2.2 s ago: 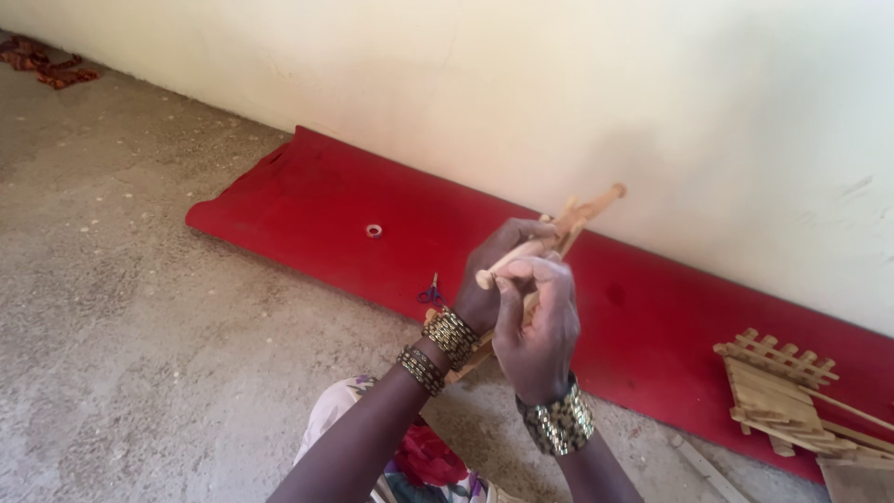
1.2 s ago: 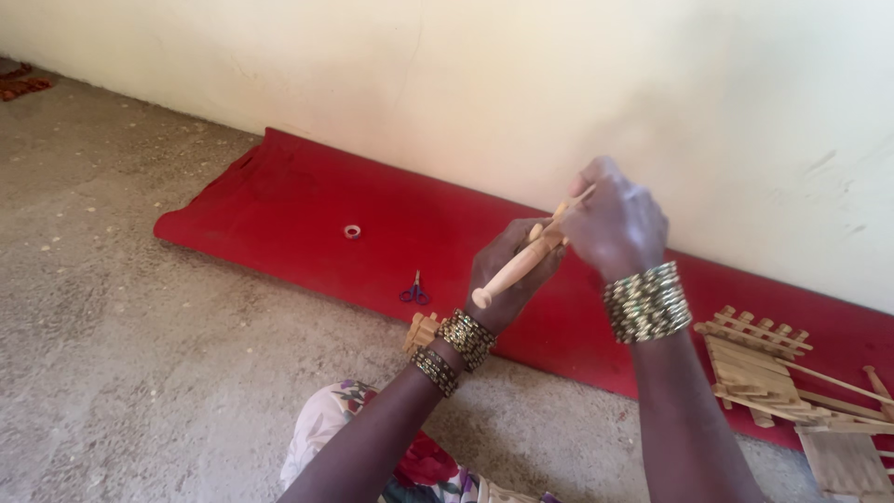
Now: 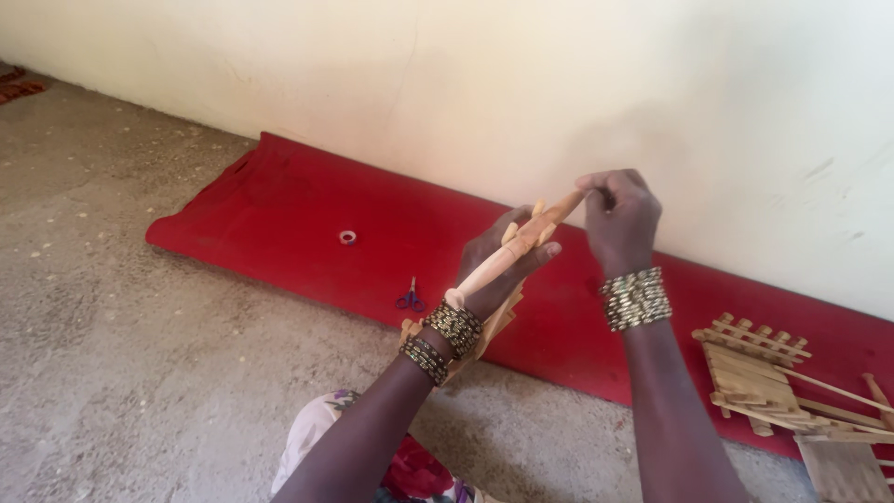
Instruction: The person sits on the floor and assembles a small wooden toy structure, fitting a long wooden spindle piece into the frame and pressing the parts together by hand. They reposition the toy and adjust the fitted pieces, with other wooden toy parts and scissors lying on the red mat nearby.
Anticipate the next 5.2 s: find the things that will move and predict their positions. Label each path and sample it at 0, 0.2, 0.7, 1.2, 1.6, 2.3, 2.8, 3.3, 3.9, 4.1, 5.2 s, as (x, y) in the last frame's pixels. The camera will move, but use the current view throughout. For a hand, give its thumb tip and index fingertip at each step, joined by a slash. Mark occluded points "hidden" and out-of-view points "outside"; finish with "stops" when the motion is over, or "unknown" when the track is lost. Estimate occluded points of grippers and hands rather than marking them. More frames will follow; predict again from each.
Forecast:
left hand: (555, 250)/(536, 213) (552, 244)/(527, 206) (551, 247)/(529, 208) (554, 246)/(532, 209) (542, 241)/(517, 210) (518, 227)/(511, 202) (514, 223)/(509, 200) (511, 224)/(505, 200) (500, 233)/(493, 204) (494, 227)/(489, 200) (509, 224)/(499, 196)
right hand: (591, 184)/(584, 185) (573, 197)/(562, 198) (573, 189)/(573, 186) (583, 191)/(582, 190) (568, 188)/(572, 188) (503, 299)/(512, 299) (495, 295)/(506, 293) (498, 297)/(508, 292) (510, 296)/(521, 290) (496, 308)/(497, 306) (426, 363)/(437, 355)

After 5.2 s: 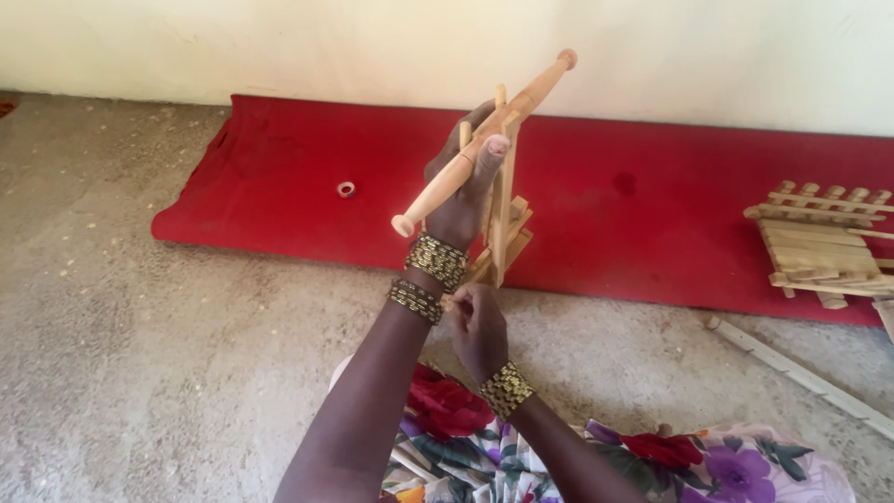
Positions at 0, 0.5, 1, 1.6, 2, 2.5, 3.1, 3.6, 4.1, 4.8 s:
left hand: (503, 139)/(491, 107) (463, 236)/(471, 240) (470, 261)/(468, 241) (466, 274)/(468, 251) (471, 274)/(435, 220) (413, 214)/(453, 199) (477, 254)/(474, 257) (472, 254)/(462, 262) (473, 257)/(464, 262) (469, 259)/(451, 244)
right hand: (455, 301)/(465, 291) (457, 295)/(459, 287) (466, 252)/(465, 247) (459, 191)/(460, 177) (469, 251)/(464, 252) (465, 229)/(452, 217) (478, 287)/(473, 271) (487, 295)/(488, 293) (474, 331)/(466, 313) (518, 283)/(515, 280)

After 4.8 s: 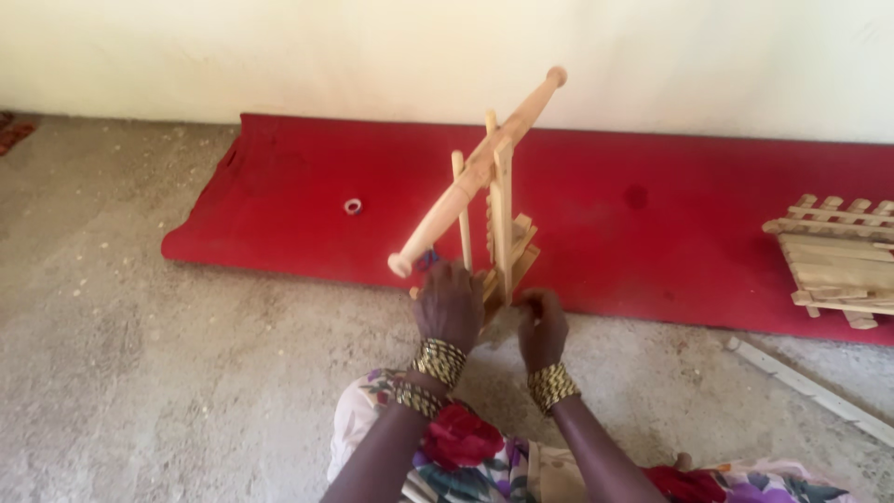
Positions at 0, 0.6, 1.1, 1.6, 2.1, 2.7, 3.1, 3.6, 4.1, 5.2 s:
wooden toy cart with spindle crossbar: (494, 226) (473, 222) (479, 238) (468, 225) (457, 227) (493, 228) (494, 224) (497, 229) (511, 225) (491, 235)
left hand: (476, 276)/(459, 261) (501, 266)/(481, 244) (504, 284)/(483, 263) (491, 279)/(483, 270) (487, 272)/(466, 246) (509, 272)/(489, 251) (514, 266)/(505, 243) (490, 184)/(497, 171) (508, 177)/(515, 188) (475, 204)/(456, 209)
right hand: (528, 299)/(525, 296) (517, 263)/(519, 263) (514, 267)/(520, 265) (527, 302)/(529, 298) (504, 285)/(510, 281) (532, 279)/(530, 272) (514, 238)/(514, 238) (517, 175)/(519, 175) (536, 158)/(542, 163) (509, 193)/(508, 185)

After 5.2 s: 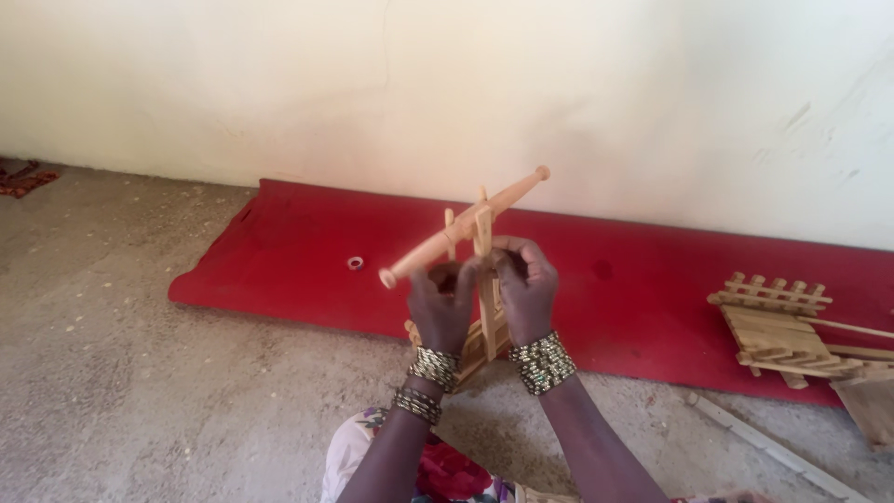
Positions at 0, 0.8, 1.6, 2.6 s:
wooden toy cart with spindle crossbar: (482, 286) (488, 289) (497, 295) (502, 300)
left hand: (470, 259)/(453, 263) (453, 294)/(463, 306) (493, 259)/(493, 240) (495, 253)/(509, 241)
right hand: (499, 252)/(498, 245) (462, 328)/(460, 328) (537, 248)/(538, 239) (518, 280)/(520, 273)

